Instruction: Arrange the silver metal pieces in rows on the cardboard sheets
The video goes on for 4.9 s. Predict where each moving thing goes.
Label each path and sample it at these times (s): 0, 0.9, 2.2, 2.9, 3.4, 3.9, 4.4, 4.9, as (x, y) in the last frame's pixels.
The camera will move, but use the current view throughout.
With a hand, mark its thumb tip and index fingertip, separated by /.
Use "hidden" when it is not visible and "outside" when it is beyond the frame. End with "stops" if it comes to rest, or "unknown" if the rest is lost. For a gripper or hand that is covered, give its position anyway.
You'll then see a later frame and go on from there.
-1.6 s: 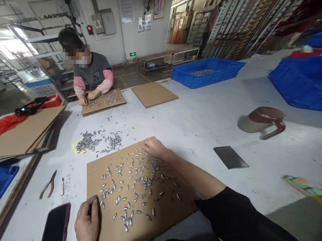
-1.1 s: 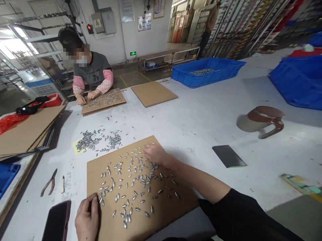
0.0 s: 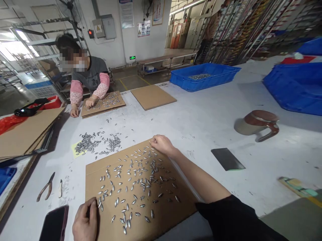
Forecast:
right hand: (152, 144)/(152, 147) (148, 145)/(147, 147) (151, 149)/(153, 152) (153, 145)/(154, 148) (155, 150)/(156, 153) (150, 156)/(151, 158) (154, 158)/(157, 161) (156, 156)/(157, 158)

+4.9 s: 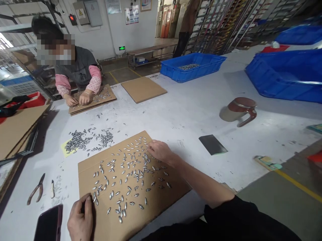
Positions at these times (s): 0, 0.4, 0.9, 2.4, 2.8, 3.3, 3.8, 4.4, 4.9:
right hand: (148, 148)/(149, 150) (145, 154)/(145, 156) (135, 148)/(134, 149) (128, 154)/(131, 157) (127, 159)/(128, 161) (119, 156)/(122, 156) (121, 147)/(123, 150) (130, 163)/(132, 165) (122, 160)/(120, 162)

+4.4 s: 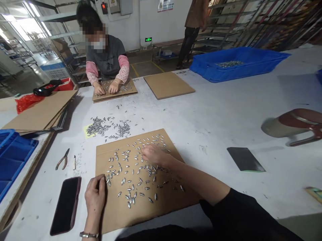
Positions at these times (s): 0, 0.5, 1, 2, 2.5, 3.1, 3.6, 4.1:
right hand: (144, 155)/(145, 157) (136, 151)/(133, 151) (140, 151)/(141, 153) (155, 149)/(155, 151) (149, 146)/(149, 146) (150, 145)/(151, 147) (152, 157)/(154, 158) (154, 156)/(154, 158)

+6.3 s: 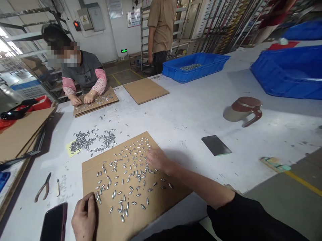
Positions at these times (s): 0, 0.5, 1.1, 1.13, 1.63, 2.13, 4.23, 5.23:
cardboard sheet with silver metal pieces: (132, 183) (132, 183) (132, 183) (132, 183) (132, 183) (132, 183) (126, 176) (123, 185)
left hand: (91, 198)/(92, 197) (91, 197)/(92, 197) (91, 197)/(92, 196) (91, 197)/(92, 196) (91, 198)/(92, 196) (91, 197)/(92, 197) (83, 192)/(85, 191) (84, 196)/(87, 192)
right hand: (149, 159)/(148, 159) (158, 151)/(157, 152) (157, 152)/(157, 154) (155, 153)/(156, 155) (148, 153)/(150, 156) (156, 148)/(155, 150) (157, 140)/(155, 142) (158, 143)/(158, 144)

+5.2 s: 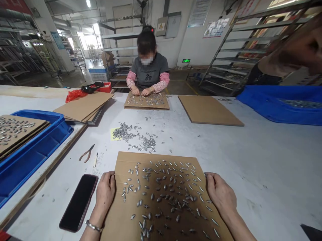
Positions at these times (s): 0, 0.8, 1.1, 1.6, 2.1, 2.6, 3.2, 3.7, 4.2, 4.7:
left hand: (114, 176)/(115, 174) (113, 176)/(115, 174) (113, 175)/(115, 174) (113, 174)/(114, 173) (113, 175)/(115, 174) (112, 176)/(114, 174) (113, 169)/(113, 168) (111, 167)/(112, 166) stops
right hand: (209, 175)/(205, 175) (208, 174)/(204, 175) (208, 174)/(204, 174) (208, 173)/(203, 173) (209, 175)/(205, 175) (209, 175)/(205, 175) (210, 170)/(203, 169) (200, 160)/(198, 160) (194, 157)/(190, 156) (192, 158)/(189, 157)

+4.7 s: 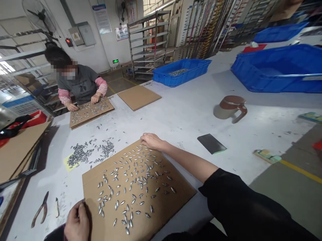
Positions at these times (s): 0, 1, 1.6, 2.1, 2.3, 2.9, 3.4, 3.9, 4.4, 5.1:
right hand: (142, 144)/(141, 144) (153, 165)/(154, 167) (160, 169)/(161, 171) (151, 167)/(153, 168) (154, 164)/(155, 167) (149, 168)/(151, 171) (149, 167)/(152, 168) (147, 163)/(151, 165) (148, 161)/(149, 164) (148, 160)/(150, 163)

